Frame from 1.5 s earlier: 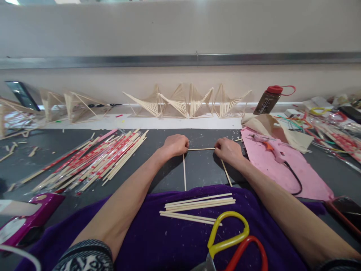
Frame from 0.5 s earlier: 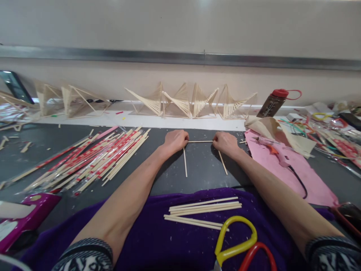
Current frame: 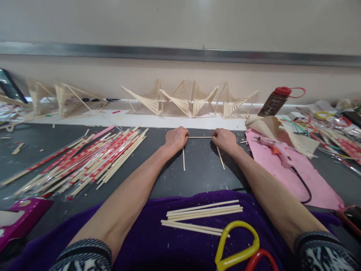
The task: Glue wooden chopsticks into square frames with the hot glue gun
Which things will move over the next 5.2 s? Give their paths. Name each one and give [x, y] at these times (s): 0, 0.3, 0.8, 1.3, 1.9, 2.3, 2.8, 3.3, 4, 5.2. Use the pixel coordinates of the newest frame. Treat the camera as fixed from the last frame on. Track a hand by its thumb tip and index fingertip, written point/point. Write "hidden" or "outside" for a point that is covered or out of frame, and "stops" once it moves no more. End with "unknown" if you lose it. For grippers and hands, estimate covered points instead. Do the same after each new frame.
left hand: [187, 136]/[187, 138] [186, 135]/[186, 135] [185, 137]/[186, 137] [186, 135]/[187, 135] [185, 147]/[181, 138] [184, 148]/[181, 139] [180, 140]/[181, 140] [180, 140]/[183, 140] [180, 142]/[184, 143] [179, 143]/[184, 143]
right hand: [215, 137]/[215, 138] [222, 132]/[219, 133] [218, 139]/[215, 138] [218, 138]/[215, 139] [216, 144]/[217, 137] [217, 144]/[217, 138] [219, 139]/[217, 139] stops

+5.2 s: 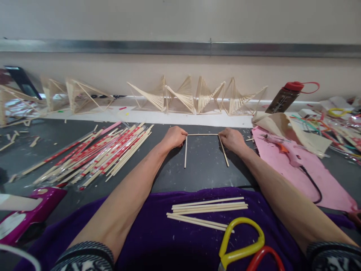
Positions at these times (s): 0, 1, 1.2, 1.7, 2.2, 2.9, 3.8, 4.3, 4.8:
left hand: [184, 139]/[188, 139] [186, 137]/[187, 134] [185, 137]/[187, 134] [184, 138]/[187, 137] [185, 139]/[188, 137] [186, 139]/[188, 137] [187, 136]/[188, 135] [188, 134]/[190, 132] [191, 133]/[192, 133]

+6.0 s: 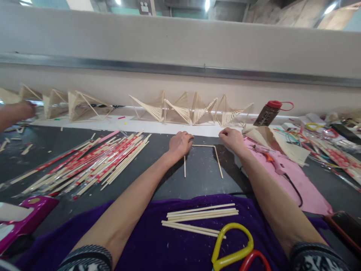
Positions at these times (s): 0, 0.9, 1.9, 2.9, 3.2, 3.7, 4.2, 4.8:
U-shaped chopstick frame: [201, 145] [196, 147] [198, 146] [212, 148] stops
pink hot glue gun: [269, 157] [269, 157] [269, 157] [269, 157] [271, 153] [273, 142] [265, 137] [237, 154]
left hand: [192, 142]/[193, 140] [182, 173]/[187, 172] [183, 173]/[187, 172] [185, 173]/[189, 169] [185, 173]/[188, 169] [185, 173]/[188, 170] [186, 172]/[190, 169] [210, 157]/[210, 156]
right hand: [222, 136]/[219, 138] [219, 175]/[216, 167] [219, 175]/[215, 169] [273, 144]/[270, 146] [275, 157]/[280, 160] [277, 151]/[281, 153] [268, 140]/[259, 141] [239, 154]/[234, 161]

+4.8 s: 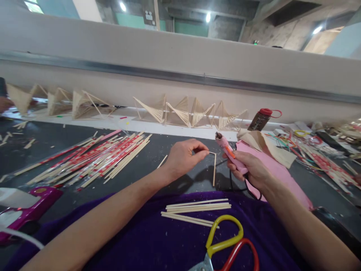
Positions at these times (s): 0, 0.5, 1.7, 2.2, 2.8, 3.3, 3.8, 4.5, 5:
U-shaped chopstick frame: [209, 152] [209, 152] [209, 152] [209, 152] [209, 152] [209, 152] [209, 152] [209, 152] [199, 152]
pink hot glue gun: [230, 153] [228, 151] [261, 133] [287, 121] [294, 120] [292, 120] [293, 121] [239, 146] [228, 152]
left hand: [207, 153]/[207, 153] [210, 149]/[205, 147] [191, 142]/[190, 149] [237, 145]/[230, 153] [245, 132]/[243, 134] [244, 139]/[252, 131] unknown
right hand: [232, 152]/[228, 158] [228, 156]/[231, 163] [252, 144]/[252, 146] [274, 137]/[272, 137] [278, 135]/[277, 135] [278, 136]/[278, 135] [278, 136]/[278, 136] [235, 154]/[231, 152] [225, 160]/[223, 163]

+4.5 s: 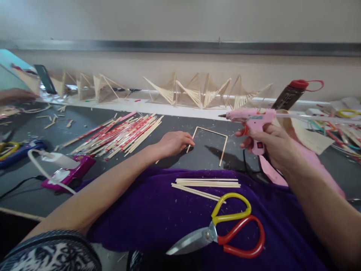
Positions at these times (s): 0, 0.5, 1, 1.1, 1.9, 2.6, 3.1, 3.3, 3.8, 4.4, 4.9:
pink hot glue gun: [254, 122] [240, 130] [227, 143] [225, 147] [225, 153] [232, 145] [235, 141] stops
single wooden chopstick: [158, 161] [158, 161] [158, 161] [158, 161] [166, 149] [183, 142] [188, 153] stops
left hand: [187, 145]/[194, 147] [191, 150]/[193, 152] [194, 152]/[198, 151] [193, 152]/[198, 151] [173, 148]/[166, 147] [187, 142]/[188, 141] [196, 153]/[194, 156] [196, 154]/[194, 157] stops
right hand: [249, 131]/[244, 130] [236, 139]/[234, 142] [224, 150]/[221, 152] [222, 152]/[220, 155] [224, 159]/[221, 166] [229, 154]/[224, 157] [233, 148]/[228, 155] [233, 148]/[229, 155] [233, 149]/[233, 162] [234, 148]/[234, 158] [236, 146]/[235, 152]

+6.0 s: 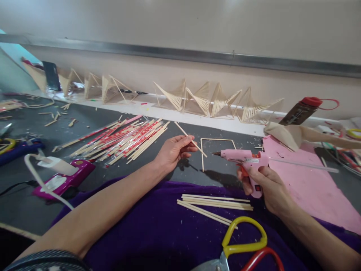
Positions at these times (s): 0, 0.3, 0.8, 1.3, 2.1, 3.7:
pink hot glue gun: [250, 161] [246, 165] [245, 166] [244, 167] [242, 169] [295, 160]
single wooden chopstick: [191, 139] [189, 139] [192, 142] [192, 143] [191, 144] [207, 139]
left hand: [193, 139]/[194, 140] [191, 138]/[192, 141] [193, 140]/[193, 144] [193, 141]/[194, 146] [192, 141]/[193, 145] [211, 137]/[211, 140]
right hand: [248, 169]/[241, 178] [244, 174]/[237, 182] [242, 175]/[246, 193] [241, 176]/[246, 195] [240, 177]/[244, 196] unknown

